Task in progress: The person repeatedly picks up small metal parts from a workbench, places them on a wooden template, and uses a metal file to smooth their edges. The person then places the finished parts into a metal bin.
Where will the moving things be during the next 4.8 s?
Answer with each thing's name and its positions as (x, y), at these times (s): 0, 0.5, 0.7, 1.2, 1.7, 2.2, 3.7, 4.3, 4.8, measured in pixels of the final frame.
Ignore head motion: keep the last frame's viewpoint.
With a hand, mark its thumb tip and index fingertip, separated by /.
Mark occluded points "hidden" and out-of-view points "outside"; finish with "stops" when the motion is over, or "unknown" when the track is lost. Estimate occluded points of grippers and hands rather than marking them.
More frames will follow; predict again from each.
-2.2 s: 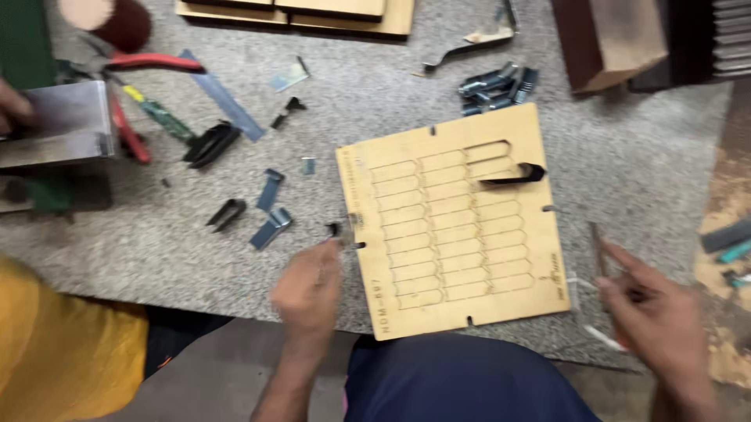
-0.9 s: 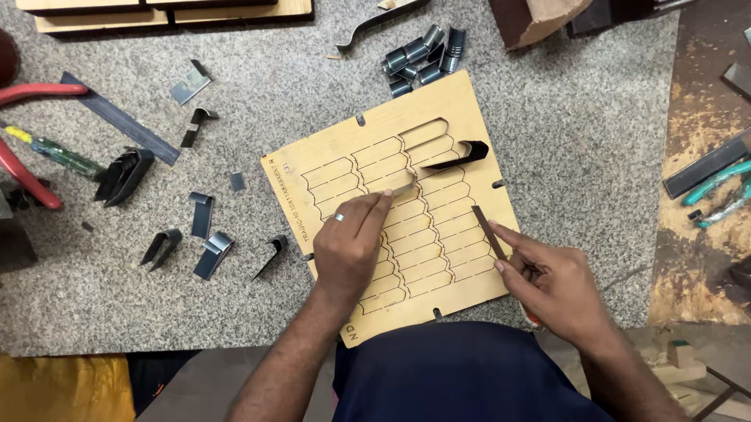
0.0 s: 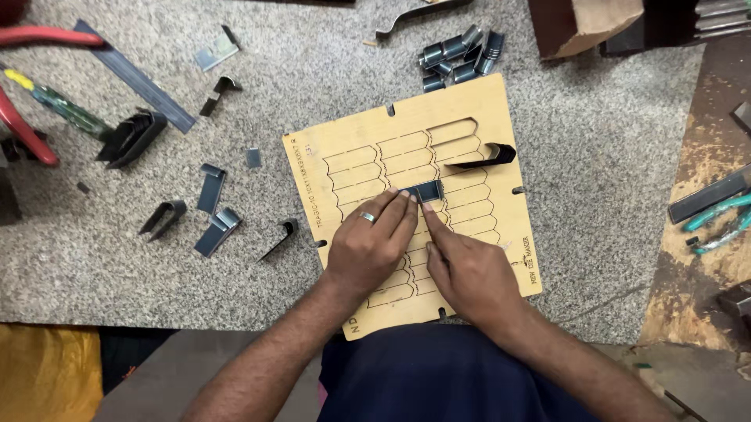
flat metal file with orange handle: (424, 211) (419, 209) (416, 211) (416, 214) (425, 224) (552, 240) (589, 239) (556, 247) (553, 238)
hooked blue steel strip: (422, 192) (422, 194) (422, 195) (421, 195) (424, 197) (429, 189) (287, 242) stops
hooked blue steel strip: (217, 232) (217, 232) (217, 232) (217, 232) (217, 232) (217, 232) (217, 243) (435, 188) (437, 187)
left hand: (405, 214)/(409, 199) (401, 214)/(406, 200) (403, 215)/(405, 201) (403, 212)/(404, 199) (403, 221)/(410, 204) (397, 218)/(404, 201) (217, 260)/(194, 244) (405, 208)/(419, 188) (404, 207)/(419, 189)
right hand: (428, 251)/(428, 207) (422, 253)/(423, 209) (421, 255)/(422, 211) (418, 260)/(419, 215) (435, 283)/(431, 239) (550, 274)/(562, 241) (589, 274)/(601, 237) (560, 281)/(566, 236) (556, 269)/(565, 224)

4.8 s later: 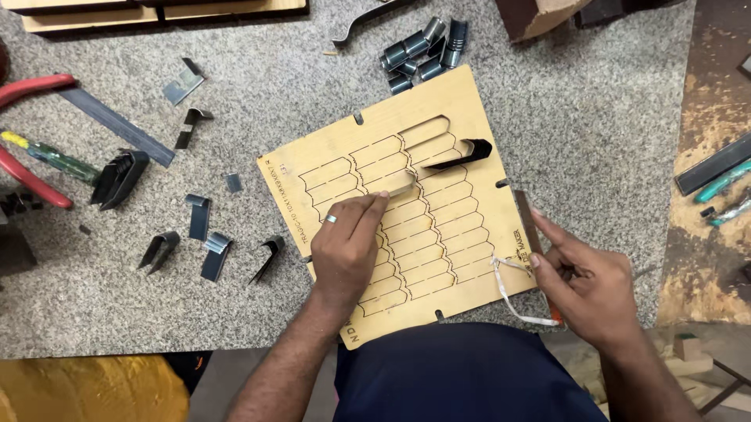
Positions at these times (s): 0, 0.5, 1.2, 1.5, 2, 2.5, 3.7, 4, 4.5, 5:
flat metal file with orange handle: (528, 227) (510, 232) (404, 216) (400, 209) (398, 218) (398, 221) (454, 249) (474, 245) stops
hooked blue steel strip: (400, 188) (399, 188) (394, 191) (394, 192) (392, 195) (389, 194) (365, 179) (257, 251) hidden hidden
hooked blue steel strip: (215, 257) (215, 257) (215, 257) (215, 257) (215, 257) (215, 257) (215, 257) (215, 257) (211, 246) (167, 256)
left hand: (370, 211)/(381, 192) (374, 213)/(381, 192) (377, 216)/(381, 200) (375, 218)/(379, 201) (377, 219)/(378, 205) (377, 217)/(377, 202) (347, 223)/(347, 201) (265, 267)/(257, 260) (215, 263)/(194, 253) (180, 270)/(166, 259)
right hand: (534, 259)/(539, 212) (517, 265)/(519, 219) (410, 255)/(405, 210) (408, 253)/(403, 210) (406, 255)/(402, 216) (408, 259)/(402, 220) (463, 283)/(460, 238) (479, 276)/(478, 233) stops

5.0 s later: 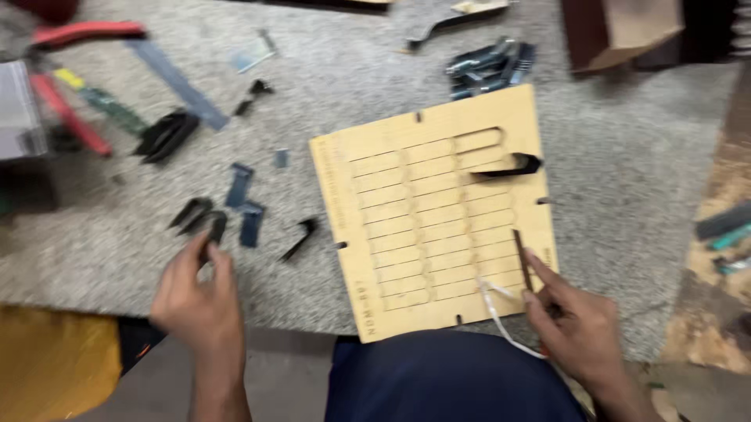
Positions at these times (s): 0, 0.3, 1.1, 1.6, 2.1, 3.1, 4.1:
flat metal file with orange handle: (523, 264) (512, 257) (508, 258) (509, 254) (506, 256) (506, 256) (447, 236)
hooked blue steel strip: (215, 231) (459, 210) (467, 210) (469, 207) (468, 209) (467, 209) (456, 217)
left hand: (225, 247)/(214, 234) (414, 240)/(428, 216) (435, 229)/(449, 211) (440, 227)/(450, 210) (436, 226)/(448, 209) (436, 227)/(446, 210) (437, 235)/(439, 222)
right hand: (526, 297)/(530, 253) (513, 286)/(515, 244) (509, 285)/(517, 248) (510, 283)/(516, 245) (508, 283)/(516, 245) (507, 284)/(514, 247) (450, 279)/(452, 235)

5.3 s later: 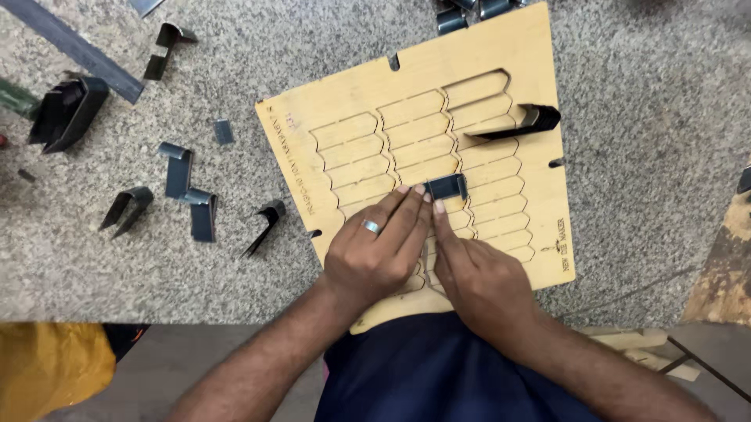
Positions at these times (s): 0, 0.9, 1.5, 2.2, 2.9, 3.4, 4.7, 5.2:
flat metal file with orange handle: (433, 209) (560, 221) (570, 219) (544, 224) (541, 221) (542, 219) (436, 204) (438, 208)
hooked blue steel strip: (444, 188) (244, 247) hidden hidden hidden hidden hidden hidden
hooked blue steel strip: (202, 217) (202, 217) (214, 216) (436, 180) (436, 181) (439, 183) (445, 192) (445, 192)
left hand: (418, 210)/(421, 198) (257, 262)/(248, 257) (210, 241)/(190, 230) (401, 209)/(416, 190) (405, 212)/(426, 182) (417, 208)/(424, 191) stops
right hand: (440, 258)/(441, 209) (562, 255)/(575, 209) (569, 251)/(581, 206) (540, 252)/(558, 209) (536, 249)/(555, 210) (535, 251)/(552, 209) (446, 267)/(439, 210) (446, 271)/(441, 212)

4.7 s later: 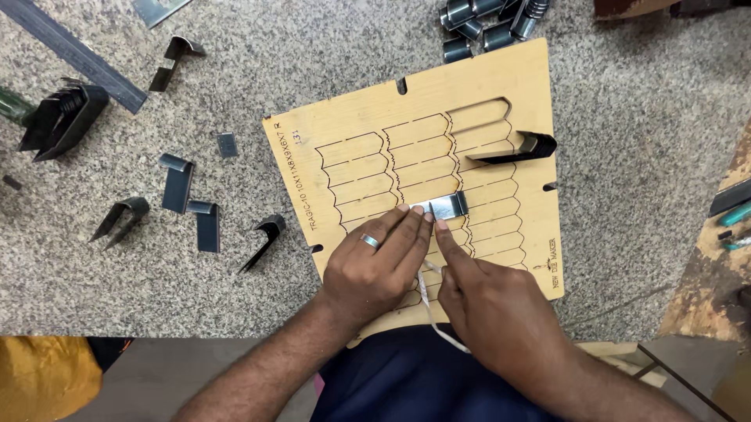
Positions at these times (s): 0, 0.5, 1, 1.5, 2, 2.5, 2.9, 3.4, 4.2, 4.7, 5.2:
flat metal file with orange handle: (435, 220) (437, 223) (437, 233) (485, 270) (506, 260) (511, 256) (512, 266) (511, 257) (507, 251) (456, 258) (434, 240)
hooked blue steel strip: (444, 207) (443, 209) (440, 210) (423, 227) (238, 247) hidden hidden hidden hidden hidden hidden
hooked blue steel strip: (207, 227) (207, 227) (207, 227) (207, 227) (207, 227) (197, 219) (300, 218) (441, 216) (441, 214) (438, 224) (440, 225)
left hand: (419, 231)/(425, 215) (419, 229)/(424, 214) (416, 230)/(422, 212) (407, 239)/(411, 222) (247, 262)/(244, 257) (207, 240)/(182, 228) (300, 254)/(299, 248) (407, 238)/(424, 219) (417, 238)/(427, 217) (418, 245)/(424, 229) (416, 247)/(425, 230)
right hand: (444, 283)/(438, 226) (443, 287)/(439, 228) (441, 287)/(440, 230) (498, 313)/(493, 257) (522, 300)/(519, 253) (526, 294)/(521, 249) (520, 304)/(520, 255) (521, 295)/(522, 244) (515, 291)/(516, 241) (463, 306)/(462, 250) (445, 300)/(441, 244)

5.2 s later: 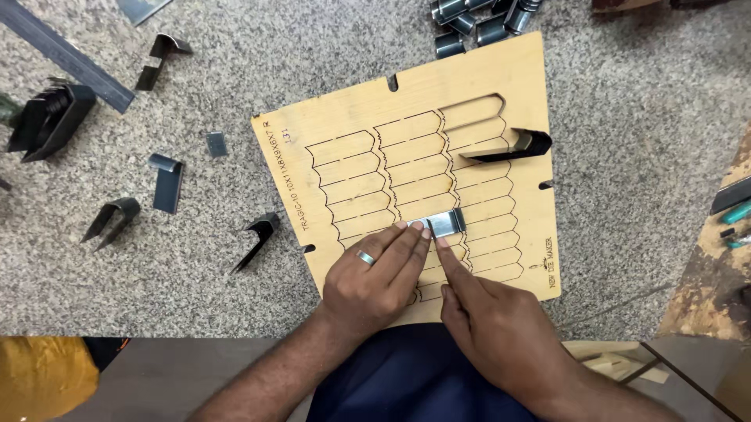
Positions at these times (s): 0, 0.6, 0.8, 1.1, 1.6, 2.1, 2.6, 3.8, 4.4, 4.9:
flat metal file with orange handle: (435, 239) (438, 246) (434, 242) (442, 248) (502, 271) (487, 260) (488, 277) (499, 264) (496, 262) (489, 267)
hooked blue steel strip: (441, 224) (444, 225) (441, 224) (443, 224) (271, 233) (254, 247) stops
hooked blue steel strip: (165, 184) (165, 184) (165, 184) (165, 184) (165, 184) (156, 169) (175, 177) (439, 219) stops
left hand: (416, 246)/(425, 229) (420, 246)/(425, 228) (416, 249)/(423, 231) (416, 255)/(425, 231) (262, 262)/(261, 254) (188, 224)/(160, 207) (175, 200)/(167, 196) (418, 242)/(425, 222) stops
right hand: (446, 300)/(442, 243) (445, 307)/(440, 246) (444, 309)/(439, 250) (449, 307)/(447, 246) (511, 314)/(509, 266) (503, 306)/(501, 260) (498, 321)/(496, 259) (505, 308)/(506, 249) (504, 307)/(503, 249) (498, 311)/(493, 254)

